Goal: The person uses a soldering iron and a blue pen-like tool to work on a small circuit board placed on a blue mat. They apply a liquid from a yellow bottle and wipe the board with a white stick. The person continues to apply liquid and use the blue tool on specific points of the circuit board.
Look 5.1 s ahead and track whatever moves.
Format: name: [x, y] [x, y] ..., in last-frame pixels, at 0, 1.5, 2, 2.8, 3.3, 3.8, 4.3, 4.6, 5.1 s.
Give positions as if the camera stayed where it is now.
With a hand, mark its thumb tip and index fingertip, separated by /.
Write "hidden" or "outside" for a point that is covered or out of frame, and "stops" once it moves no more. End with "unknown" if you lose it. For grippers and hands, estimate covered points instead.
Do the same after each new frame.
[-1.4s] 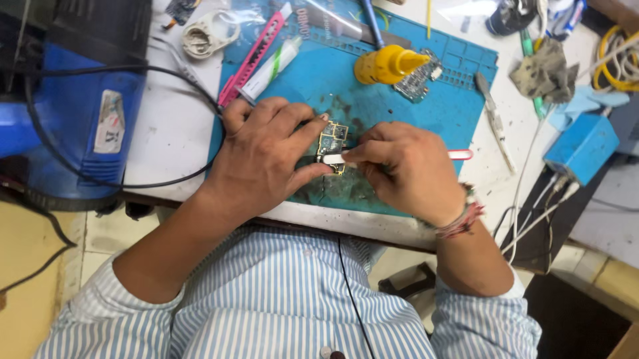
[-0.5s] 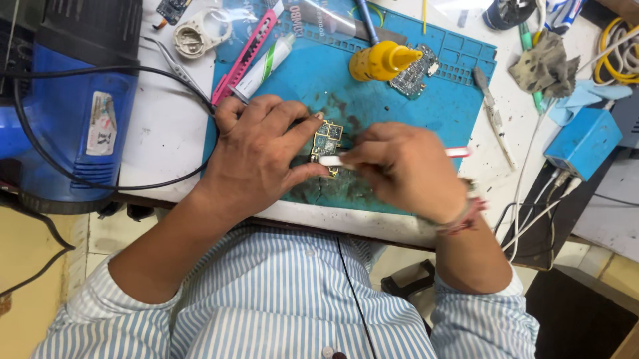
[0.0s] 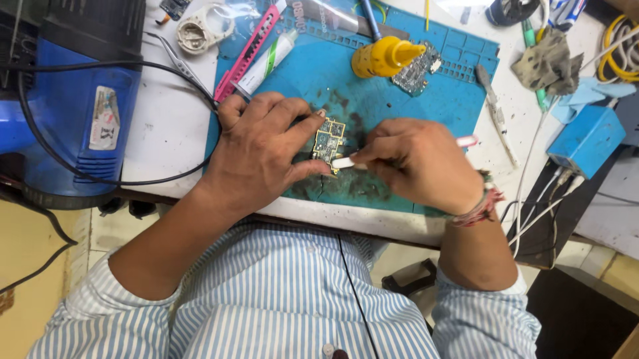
white and red toothbrush: [404, 152] [390, 149] [425, 126] stops
yellow squeeze bottle: [382, 58] [382, 58] [382, 58] [391, 145] [384, 145] [386, 145] [384, 140] [388, 136] [386, 131]
left hand: [325, 174]/[319, 116] [324, 173]/[321, 115] [330, 167]/[324, 108] stops
right hand: [366, 169]/[353, 159] [350, 163]/[340, 156] [381, 102]/[425, 51] [409, 157]/[396, 123] [405, 157]/[389, 125] [408, 157]/[393, 126] [405, 154]/[393, 123] [410, 150]/[398, 119] [406, 145]/[393, 115]

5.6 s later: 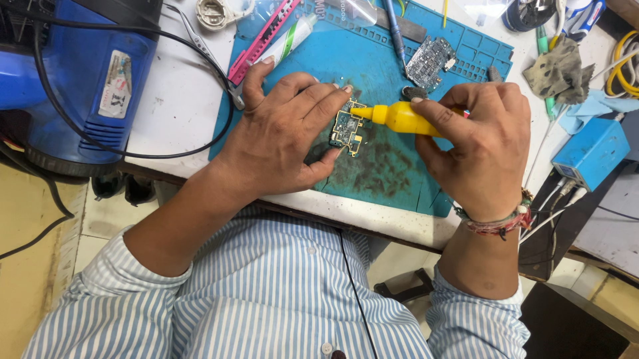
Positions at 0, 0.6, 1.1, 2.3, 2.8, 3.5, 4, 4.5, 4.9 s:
white and red toothbrush: [459, 112] [459, 112] [459, 112] [459, 112] [453, 134] [425, 121] [413, 123] [422, 128] [412, 125]
yellow squeeze bottle: [406, 117] [405, 115] [404, 116] [477, 13] stops
left hand: [337, 155]/[347, 91] [338, 153]/[348, 90] [335, 156]/[347, 89] [339, 155]/[340, 88] [345, 159]/[339, 94] [346, 157]/[337, 101] stops
right hand: [421, 135]/[415, 101] [419, 130]/[416, 102] [416, 131]/[413, 104] [470, 53]/[498, 41] [431, 128]/[440, 121] [383, 131]/[377, 111] [371, 135]/[363, 122] [370, 141]/[364, 127] [372, 137]/[357, 125]

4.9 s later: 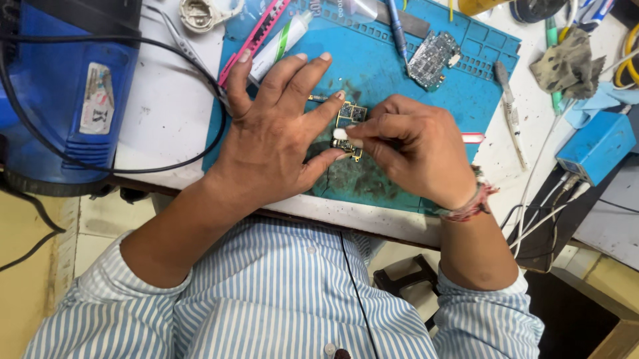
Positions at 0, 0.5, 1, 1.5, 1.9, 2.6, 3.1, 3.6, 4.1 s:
white and red toothbrush: [409, 136] [420, 126] [424, 128] [414, 133] [415, 132] [423, 147] [433, 147] [425, 146] [423, 144]
right hand: [369, 136]/[353, 125] [363, 126]/[362, 113] [366, 124]/[364, 110] [361, 130]/[356, 118] [361, 132]/[356, 121] [370, 160]/[361, 148] [370, 163]/[364, 150] [373, 160]/[365, 148] [370, 154]/[365, 140]

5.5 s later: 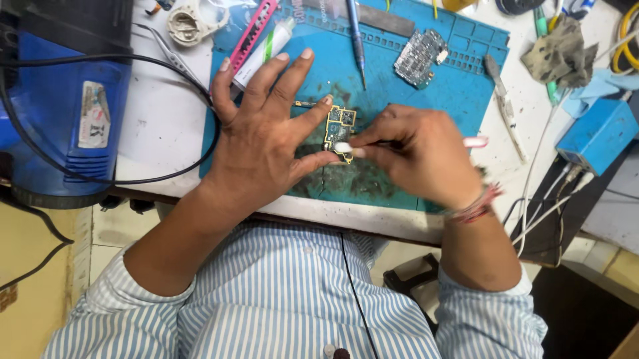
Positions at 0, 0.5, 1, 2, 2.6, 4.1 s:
white and red toothbrush: [410, 145] [410, 142] [414, 124] [417, 137] [394, 145] [400, 129]
right hand: [359, 151]/[350, 138] [352, 150]/[346, 137] [370, 118]/[367, 106] [355, 136]/[371, 131] [342, 143]/[361, 140] [343, 125]/[367, 123]

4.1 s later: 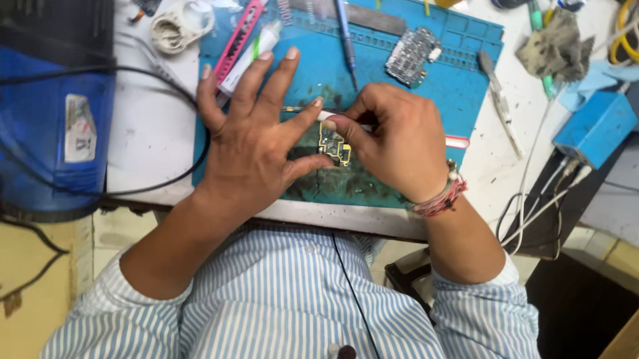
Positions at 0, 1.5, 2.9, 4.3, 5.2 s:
white and red toothbrush: [393, 130] [401, 153] [398, 153] [413, 157] [438, 138]
right hand: [336, 127]/[360, 124] [344, 158]/[367, 152] [341, 161]/[362, 154] [350, 167]/[374, 158] [384, 125]/[405, 126]

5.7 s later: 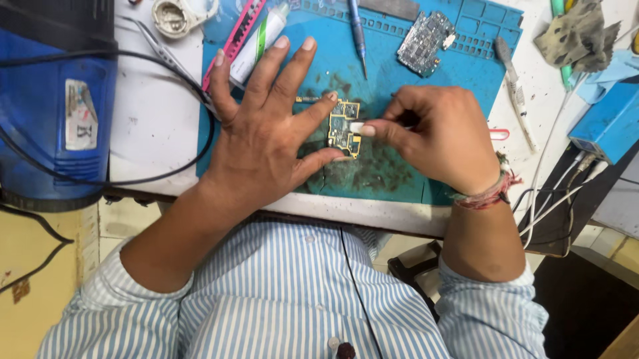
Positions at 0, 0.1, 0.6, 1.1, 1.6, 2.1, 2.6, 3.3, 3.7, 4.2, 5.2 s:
white and red toothbrush: [428, 131] [407, 134] [408, 139] [404, 140] [406, 147] [470, 116] [480, 101] stops
blue precision screwdriver: [357, 29] [357, 29] [357, 29] [357, 29] [357, 29] [357, 29] [354, 46] [368, 68] [449, 52] [450, 110] [401, 156]
small gold-edged circuit board: [344, 128] [343, 131] [349, 134] [349, 132] [351, 138] stops
left hand: [341, 160]/[329, 104] [337, 157]/[326, 102] [338, 159]/[328, 106] [338, 161]/[332, 107] [339, 167]/[335, 113] [338, 166]/[328, 117] [337, 165]/[330, 113] [338, 165]/[324, 113] [303, 133]/[313, 114] [344, 168]/[333, 124] [342, 163]/[334, 124]
right hand: [357, 128]/[385, 123] [343, 132]/[373, 127] [345, 136]/[379, 137] [343, 137]/[377, 135] [351, 140]/[382, 140] [419, 98]/[435, 105] [347, 101]/[351, 76] [376, 79]/[388, 67] [437, 58]/[444, 58] [428, 86]/[429, 86] [371, 150]/[380, 145]

